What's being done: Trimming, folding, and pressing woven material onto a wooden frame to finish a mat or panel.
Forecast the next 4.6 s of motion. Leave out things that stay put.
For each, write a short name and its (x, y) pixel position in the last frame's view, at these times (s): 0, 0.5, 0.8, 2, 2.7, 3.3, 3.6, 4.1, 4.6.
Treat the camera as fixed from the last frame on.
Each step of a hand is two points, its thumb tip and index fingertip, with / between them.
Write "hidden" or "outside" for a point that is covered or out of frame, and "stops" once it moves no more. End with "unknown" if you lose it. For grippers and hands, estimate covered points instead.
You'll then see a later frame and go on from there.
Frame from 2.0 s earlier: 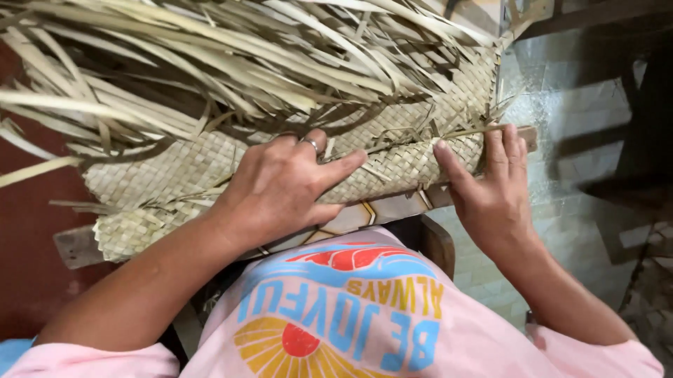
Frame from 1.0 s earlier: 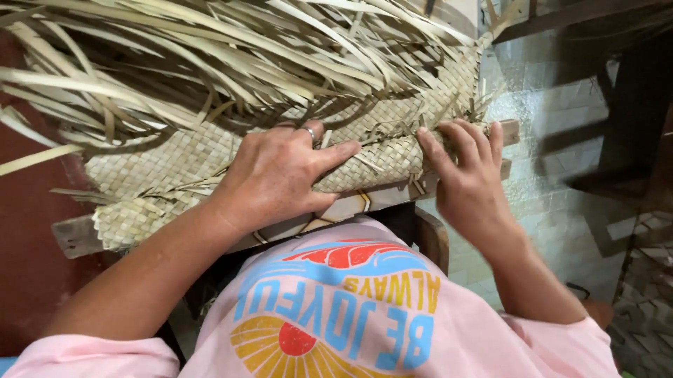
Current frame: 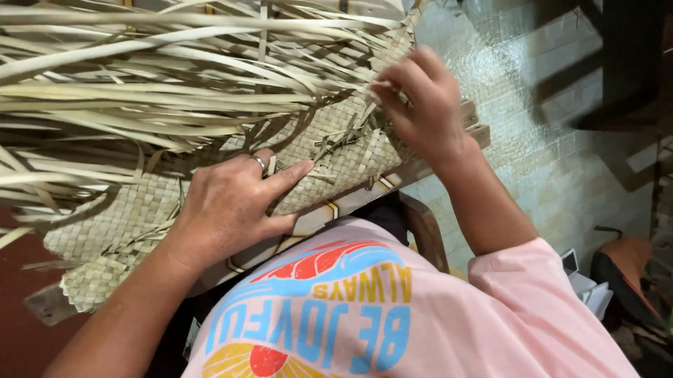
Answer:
woven palm-leaf mat with loose strips: (258, 142) (272, 142) (275, 140) (266, 140) (295, 132) (288, 128) (292, 126) stops
long flat wooden slat: (258, 205) (262, 202) (270, 200) (265, 198) (288, 196) (298, 182) (301, 180) (300, 180) (292, 189)
left hand: (292, 222)/(307, 166) (293, 219)/(307, 162) (293, 219)/(308, 160) (299, 214)/(312, 159) (307, 203)/(315, 157) (311, 196)/(313, 155) (315, 192)/(319, 152) (308, 202)/(314, 155) (303, 213)/(314, 156)
right hand: (371, 91)/(386, 92) (368, 151)/(380, 125) (453, 98)/(456, 94) (447, 108)/(444, 113) (437, 100)/(435, 103) (427, 99)/(417, 102) (430, 96)/(422, 99) (444, 98)/(460, 99) (451, 89)/(453, 95)

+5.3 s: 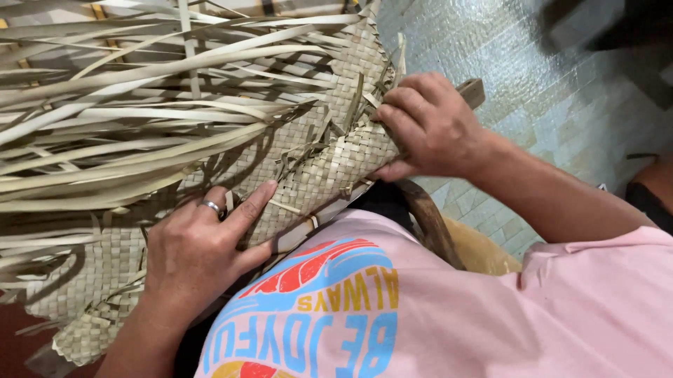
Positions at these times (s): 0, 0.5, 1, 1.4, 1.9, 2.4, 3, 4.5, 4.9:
woven palm-leaf mat with loose strips: (237, 168) (226, 178) (218, 181) (222, 170) (221, 172) (210, 184) (215, 186) (231, 173) (217, 182)
long flat wooden slat: (263, 220) (242, 232) (233, 234) (250, 225) (264, 204) (251, 211) hidden (278, 194) (253, 202)
left hand: (275, 241)/(270, 186) (265, 243)/(258, 187) (272, 252)/(263, 186) (306, 220)/(267, 214) (338, 203)/(334, 138) (318, 176)/(341, 143) (322, 174)/(338, 141) (328, 204)/(336, 134) (326, 200)/(330, 143)
right hand: (372, 183)/(380, 113) (353, 193)/(371, 120) (346, 112)/(354, 101) (343, 94)/(346, 89) (353, 92)/(358, 73) (278, 68)/(302, 22) (306, 117)/(290, 93) (355, 193)/(361, 127) (348, 178)/(349, 124)

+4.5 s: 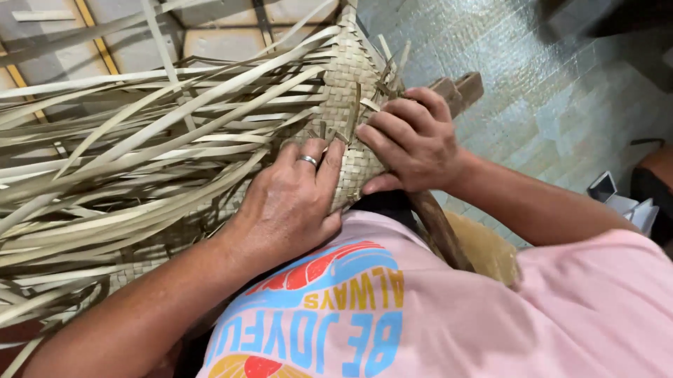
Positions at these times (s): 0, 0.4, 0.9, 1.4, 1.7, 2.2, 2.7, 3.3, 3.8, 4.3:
woven palm-leaf mat with loose strips: (242, 189) (230, 199) (101, 164) (172, 253) (189, 239) (190, 239) (184, 236) (187, 223) (181, 236) (204, 218)
long flat wooden slat: (289, 205) (266, 215) (284, 237) (217, 278) (219, 262) (215, 258) (217, 256) (216, 246) (210, 259) (204, 254)
left hand: (339, 209)/(339, 140) (337, 206)/(335, 149) (162, 288)/(161, 305) (143, 371)/(119, 344) (125, 365)/(106, 334) (159, 341)/(99, 309) (139, 312)/(137, 278) (140, 285)/(159, 268) (138, 293)/(163, 271) (171, 289)/(169, 250)
right hand: (363, 196)/(363, 130) (355, 182)/(351, 129) (325, 224)/(324, 181) (323, 225)/(311, 175) (322, 199)/(312, 147) (319, 196)/(311, 144) (326, 201)/(314, 142) (311, 194)/(312, 135) (241, 268)/(224, 212) (294, 223)/(289, 156)

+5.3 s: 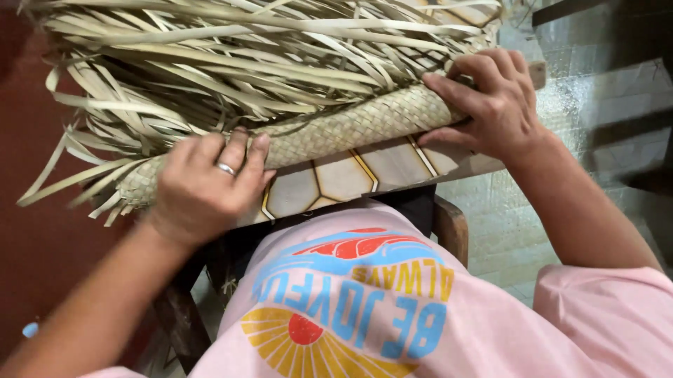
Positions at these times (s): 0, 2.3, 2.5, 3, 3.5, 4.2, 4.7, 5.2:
woven palm-leaf mat with loose strips: (310, 121) hidden (304, 72) (329, 62) (299, 49) (206, 19) stops
long flat wooden slat: (473, 166) (393, 246) (408, 269) (383, 153) (280, 117) (305, 76) (286, 90) (301, 80)
long flat wooden slat: (321, 136) hidden (287, 118) hidden hidden hidden hidden hidden
right hand: (417, 145)/(428, 78) (380, 257)/(372, 230) (391, 273)/(382, 252) (365, 172)/(362, 151) (348, 130)/(342, 77) (337, 126)/(327, 56) (336, 125)/(330, 60) (328, 123)/(337, 50)

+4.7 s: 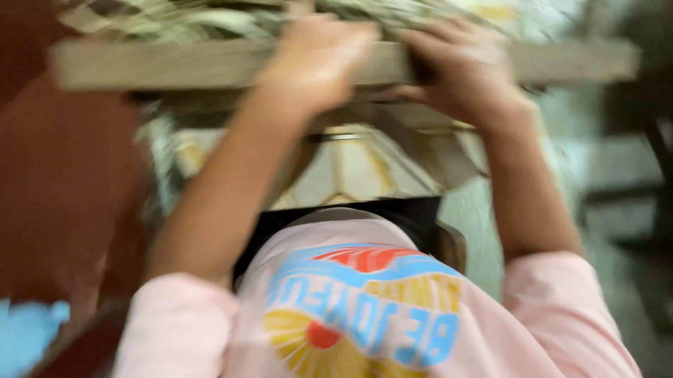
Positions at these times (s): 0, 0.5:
long flat wooden slat: (347, 65) (369, 59)
left hand: (342, 73)/(358, 55) (336, 94)/(341, 49)

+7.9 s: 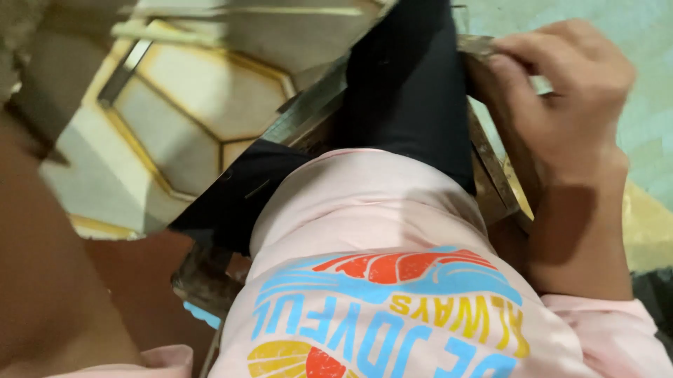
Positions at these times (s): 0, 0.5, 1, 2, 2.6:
right hand: (494, 48)/(498, 49) (490, 44)/(496, 41) (417, 97)/(405, 72) (225, 160)/(213, 145) (232, 131)/(235, 144)

